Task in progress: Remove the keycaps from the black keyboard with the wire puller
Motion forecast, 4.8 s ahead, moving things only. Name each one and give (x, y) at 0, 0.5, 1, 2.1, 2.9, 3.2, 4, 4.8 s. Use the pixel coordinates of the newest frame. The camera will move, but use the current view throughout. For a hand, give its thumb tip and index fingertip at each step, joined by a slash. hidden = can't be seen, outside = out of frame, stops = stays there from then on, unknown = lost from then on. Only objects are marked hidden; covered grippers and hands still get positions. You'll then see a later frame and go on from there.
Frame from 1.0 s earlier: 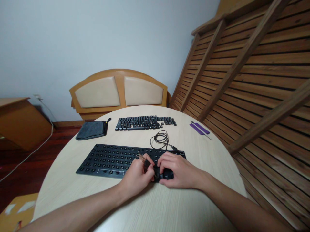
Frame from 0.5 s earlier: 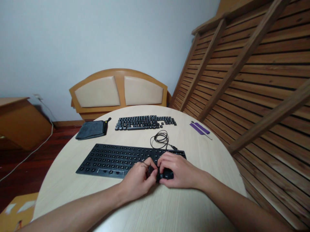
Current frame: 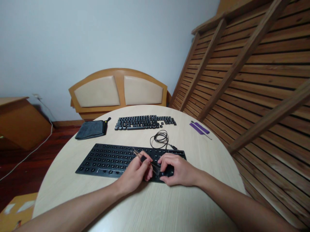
wire keycap puller: (145, 160) (148, 158) (148, 158) (149, 160) (150, 164) (149, 164) (147, 161) (149, 158)
small black keycap: (161, 173) (168, 128) (164, 125) stops
small black keycap: hidden hidden hidden hidden hidden hidden (165, 173) (169, 125)
left hand: (152, 159)/(151, 164) (153, 156)/(155, 158) (153, 156)/(155, 159) (154, 158)/(157, 160) (156, 165)/(156, 167) (156, 166)/(156, 167) (154, 160)/(152, 164) (155, 157)/(156, 159)
right hand: (162, 180)/(163, 174) (168, 131)/(169, 129) (165, 127)/(165, 125) (168, 128)/(168, 127) (165, 185)/(165, 173) (164, 184)/(163, 173) (164, 179)/(167, 173) (170, 128)/(169, 126)

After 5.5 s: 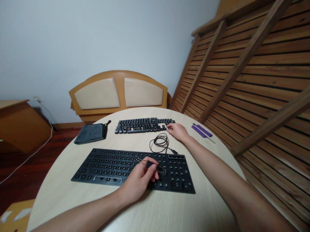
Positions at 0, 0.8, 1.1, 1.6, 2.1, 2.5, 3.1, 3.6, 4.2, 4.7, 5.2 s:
black keyboard: (133, 169) (133, 169) (132, 169) (122, 169) stops
wire keycap puller: (151, 165) (152, 167) (152, 168) (149, 169) (150, 171) (148, 168) (149, 164) (150, 164) (150, 164) (151, 167) (158, 165)
wide black keycap: hidden hidden hidden hidden hidden (166, 180) (175, 135) (173, 128) (170, 128) stops
left hand: (157, 164)/(158, 166) (158, 166)/(160, 167) (158, 166)/(160, 168) (155, 168)/(157, 171) (157, 171)/(159, 175) (155, 166)/(156, 171) (155, 162)/(157, 164) (155, 162)/(158, 164) (155, 163)/(158, 164) (157, 167)/(161, 169) (165, 163)/(166, 167)
right hand: (168, 130)/(167, 127) (170, 142)/(170, 139) (180, 200)/(164, 160) (169, 199)/(155, 161) (166, 192)/(165, 182) (166, 188)/(171, 182) (174, 137)/(174, 135) (172, 130)/(171, 128) (171, 129)/(168, 127) (172, 143)/(171, 142) (178, 189)/(176, 179)

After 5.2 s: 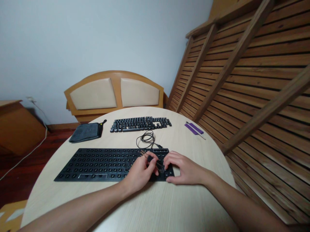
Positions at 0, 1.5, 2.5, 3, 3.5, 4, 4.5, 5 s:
wire keycap puller: (150, 159) (150, 159) (149, 159) (149, 159) (149, 159) (143, 155) (143, 152) (181, 122)
long black keycap: hidden (171, 160) (169, 125) stops
left hand: (157, 157)/(157, 161) (156, 156)/(156, 159) (157, 158)/(157, 162) (157, 158)/(157, 162) (156, 157)/(157, 159) (148, 153)/(149, 153) (148, 153)/(150, 154) (141, 183)/(145, 153)
right hand: (168, 181)/(166, 172) (168, 164)/(171, 160) (169, 127)/(169, 126) (169, 126)/(167, 125) (164, 127)/(164, 126) (153, 163)/(150, 157) (155, 156)/(149, 153) (184, 128)/(184, 127)

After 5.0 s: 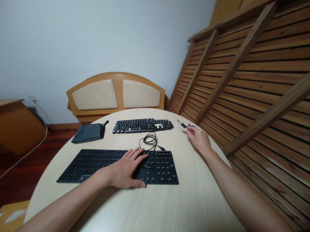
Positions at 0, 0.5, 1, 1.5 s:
black keyboard: (119, 166) (119, 167) (131, 176) (144, 174)
wire keycap puller: (184, 125) (187, 130) stops
left hand: (145, 186)/(148, 156) (145, 189)/(150, 156) (161, 204)/(162, 163) (150, 179)/(151, 153)
right hand: (187, 131)/(186, 129) (190, 134)/(190, 134) (171, 137)/(170, 135) (160, 155)/(157, 146)

